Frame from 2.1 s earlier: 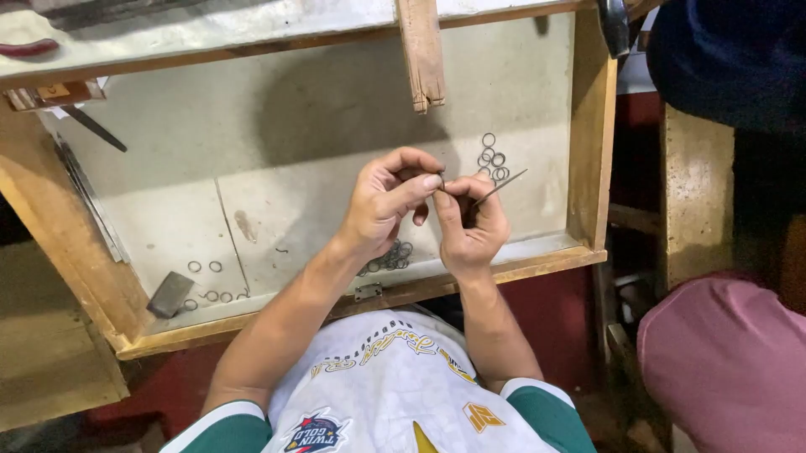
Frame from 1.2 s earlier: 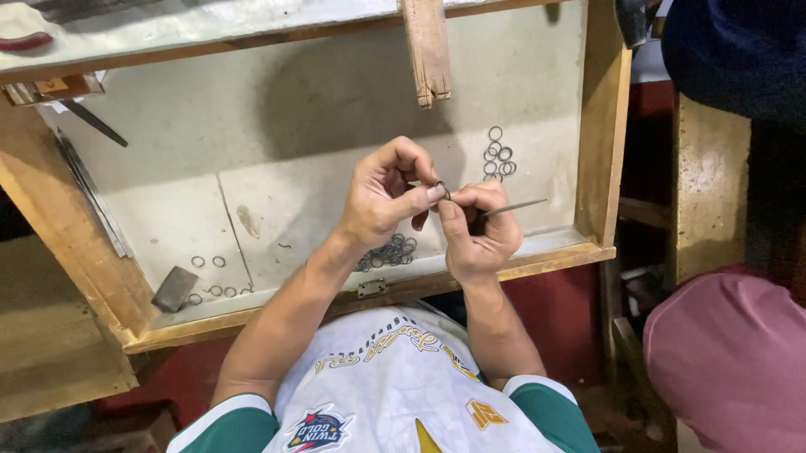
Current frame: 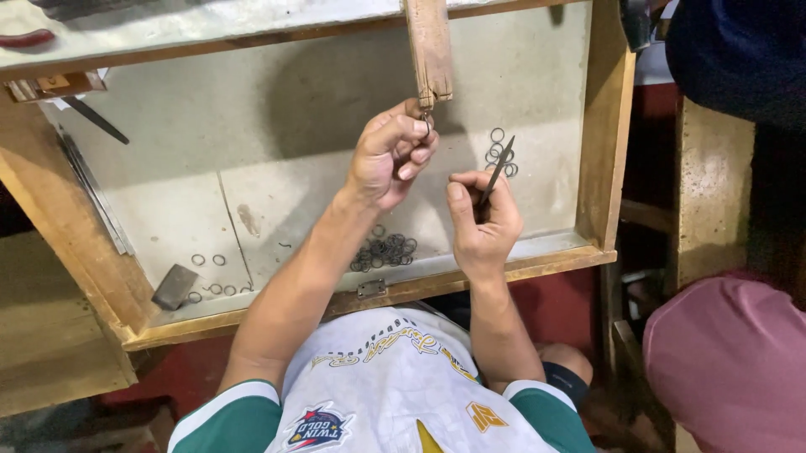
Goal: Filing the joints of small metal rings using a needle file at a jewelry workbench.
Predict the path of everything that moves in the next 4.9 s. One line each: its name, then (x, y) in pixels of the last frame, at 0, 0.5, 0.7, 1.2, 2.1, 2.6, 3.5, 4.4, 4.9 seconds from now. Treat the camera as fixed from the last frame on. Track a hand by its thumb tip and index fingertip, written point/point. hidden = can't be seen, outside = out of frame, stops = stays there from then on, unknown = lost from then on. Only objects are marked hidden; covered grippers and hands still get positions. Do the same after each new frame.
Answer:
steel needle file: (496, 175) (480, 162) (474, 150) (430, 104) (427, 104) (463, 142) (455, 140) (467, 118) (461, 144)
small metal ring: (427, 123) (430, 119) (430, 120) (431, 123) (431, 123) (430, 119) (429, 122) (450, 154) (444, 158)
left hand: (424, 124)/(422, 115) (429, 122)/(429, 118) (428, 118)/(427, 117) (429, 119)/(425, 117) (430, 121)/(423, 116) (429, 120)/(421, 115) (428, 119)/(425, 115) (441, 161)/(444, 144) (439, 168)/(436, 158)
right hand: (456, 183)/(456, 178) (467, 193)/(474, 164) (492, 183)/(488, 168) (458, 138)/(445, 133) (454, 140)/(442, 131) (491, 177)/(479, 171) (478, 165)/(466, 162) (454, 154)/(442, 152) (449, 167)/(447, 163)

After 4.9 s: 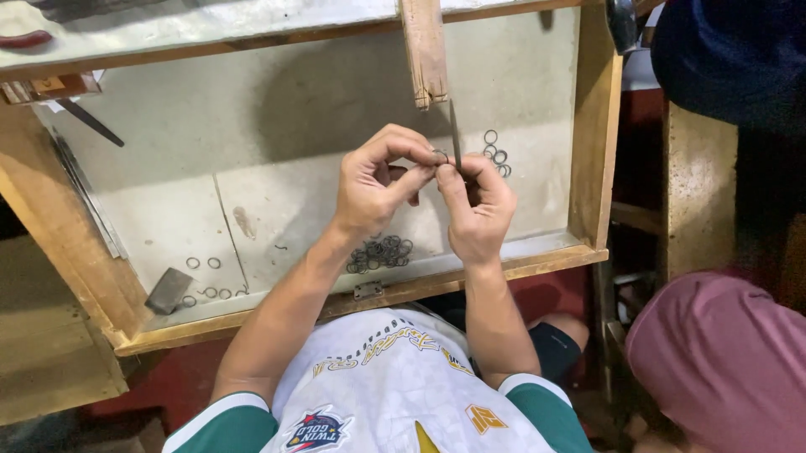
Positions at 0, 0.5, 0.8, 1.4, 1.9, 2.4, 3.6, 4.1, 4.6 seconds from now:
steel needle file: (456, 145) (436, 163) (435, 165) (432, 166) (470, 141) (466, 146) (431, 113) (450, 138) (426, 94)
small metal ring: (440, 159) (429, 165) (426, 165) (423, 167) (425, 121) stops
left hand: (436, 168)/(433, 158) (425, 163)/(424, 155) (422, 166)/(420, 156) (422, 167)/(419, 161) (422, 123)/(420, 120) stops
right hand: (445, 167)/(443, 163) (440, 168)/(437, 173) (437, 167)/(434, 175) (434, 168)/(431, 173) (475, 164)/(469, 161) (481, 170)/(483, 151) (459, 146)/(447, 136) (478, 167)/(466, 158) (454, 126)/(442, 117)

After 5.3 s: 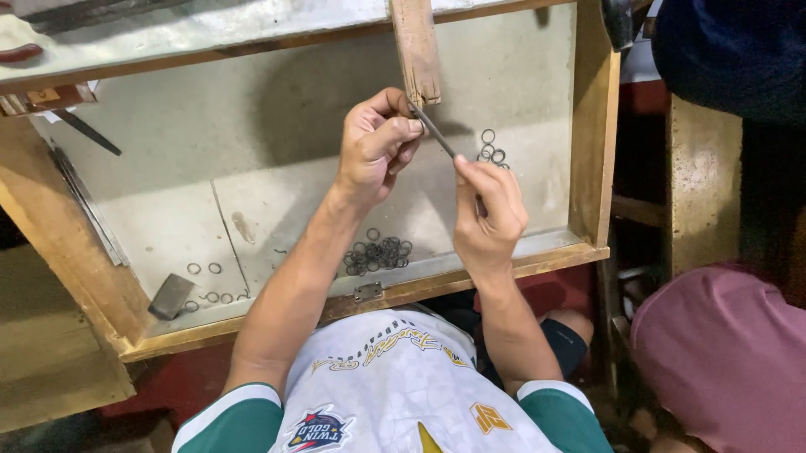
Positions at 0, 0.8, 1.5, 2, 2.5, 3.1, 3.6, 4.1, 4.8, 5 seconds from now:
steel needle file: (440, 138) (529, 146) (492, 135) (506, 149) (509, 213) (490, 197) (489, 167) (486, 171) (445, 146) (434, 129)
small metal ring: hidden hidden hidden (488, 171) (457, 221) (436, 214) (424, 137) (420, 125) stops
left hand: (418, 125)/(412, 118) (422, 159)/(419, 136) (416, 224)/(427, 217) (430, 208)/(439, 198) (448, 226)/(452, 215) (431, 213)/(427, 206) (422, 139)/(417, 129) (421, 127)/(418, 122) stops
right hand: (468, 166)/(457, 159) (530, 169)/(540, 151) (499, 157)/(509, 153) (484, 171)/(495, 162) (459, 229)/(475, 220) (438, 220)/(451, 218) (458, 198)/(459, 191) (468, 200)/(467, 187) (469, 176)/(461, 166) (466, 159)/(452, 148)

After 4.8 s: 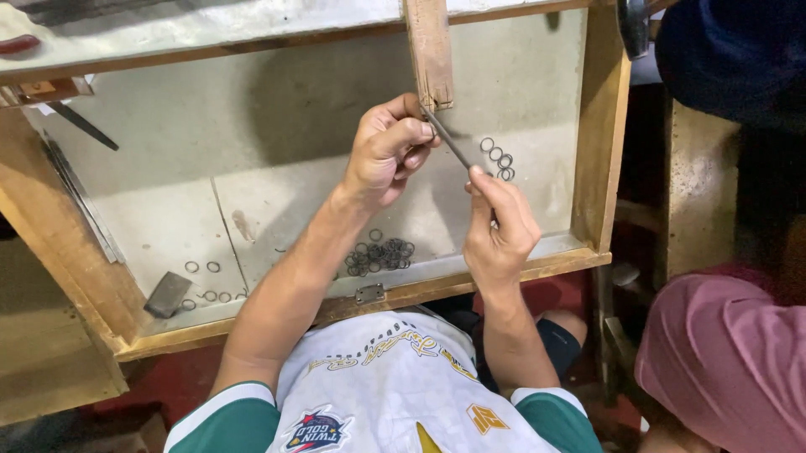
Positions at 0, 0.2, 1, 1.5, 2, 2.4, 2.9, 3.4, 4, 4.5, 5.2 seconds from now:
steel needle file: (455, 150) (445, 132) (454, 146) (461, 146) (469, 159) (433, 113) (486, 151) (435, 123) (464, 152) (493, 146) (486, 154)
small metal ring: (431, 128) (431, 131) (431, 129) (433, 129) (430, 128) (431, 128) (431, 126) (432, 129) (444, 180) (451, 179) (443, 174)
left hand: (430, 128)/(426, 127) (431, 128)/(427, 128) (429, 129)/(424, 127) (432, 128)/(425, 122) (432, 129)/(423, 124) (431, 127)/(425, 124) (432, 126)/(420, 121) (432, 129)/(424, 126) (440, 188)/(439, 172) (443, 176)/(446, 161) (440, 175)/(436, 163)
right hand: (479, 181)/(470, 171) (476, 163)/(462, 152) (478, 173)/(467, 164) (488, 171)/(476, 161) (497, 186)/(486, 177) (469, 142)/(455, 131) (520, 182)/(506, 174) (467, 154)/(454, 146) (458, 173)/(455, 169) (468, 181)/(461, 175) (443, 182)/(450, 181)

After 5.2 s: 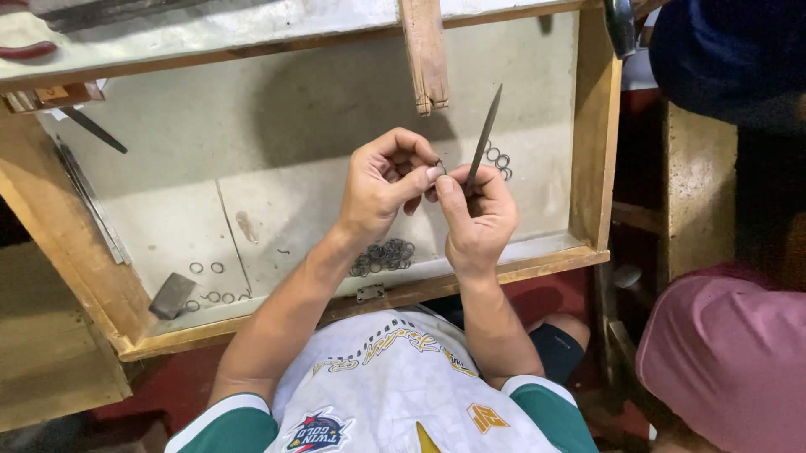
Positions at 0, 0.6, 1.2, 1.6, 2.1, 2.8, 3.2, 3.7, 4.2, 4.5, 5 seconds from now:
steel needle file: (481, 148) (479, 142) (456, 150) (427, 103) (450, 143) (456, 145) (414, 100) (433, 120) (519, 148) (485, 131) (523, 177)
small metal ring: (440, 169) (427, 142) (427, 127) (427, 127) (426, 126) (426, 125) (425, 126) (426, 126) hidden hidden hidden
small metal ring: hidden hidden hidden hidden hidden hidden hidden hidden hidden (490, 147) (483, 176)
left hand: (437, 169)/(433, 158) (427, 145)/(423, 136) (426, 125)/(423, 122) (426, 126)/(422, 122) (430, 126)/(421, 121) (425, 123)/(419, 122) (428, 125)/(421, 122) (426, 125)/(417, 119) (413, 194)/(418, 183) (379, 259)/(384, 256) (414, 218)/(424, 206)
right hand: (440, 177)/(447, 176) (459, 166)/(461, 156) (478, 174)/(475, 164) (455, 136)/(445, 127) (475, 169)/(463, 162) (480, 169)/(471, 163) (446, 129)/(436, 122) (466, 144)/(452, 138) (525, 163)/(529, 152) (490, 152)/(490, 132) (483, 179)/(497, 179)

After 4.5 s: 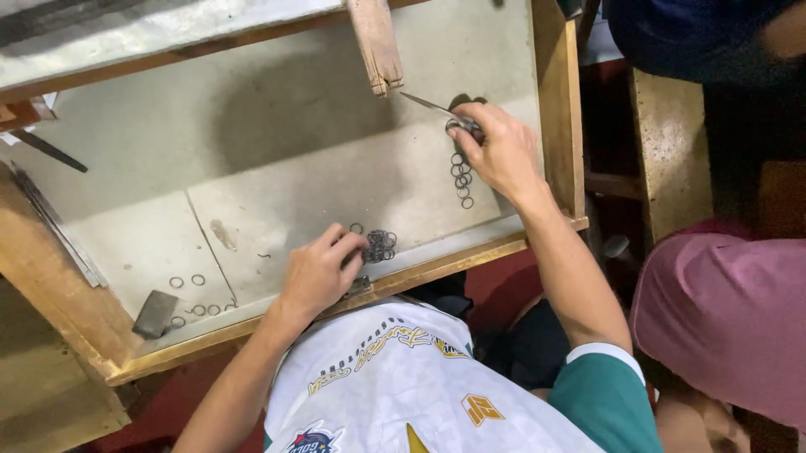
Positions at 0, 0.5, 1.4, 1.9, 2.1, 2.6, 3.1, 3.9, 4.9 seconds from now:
steel needle file: (447, 112) (483, 151) (451, 136) (432, 127) (451, 122) (415, 137) (380, 102) (392, 111) (404, 124)
small metal ring: (453, 127) (444, 154) (405, 180) (391, 147) (382, 112) stops
left hand: (358, 252)/(362, 249) (381, 204)/(389, 191) (397, 182)/(398, 172) (390, 142)/(386, 136) (382, 113)/(380, 111) (380, 110)/(376, 106) stops
right hand: (454, 133)/(451, 113) (444, 157)/(458, 155) (413, 184)/(418, 188) (428, 165)/(442, 148) (450, 160)/(461, 145) (434, 161)/(429, 152) (408, 132)/(397, 124) (427, 142)/(410, 134) (433, 148)/(420, 143)

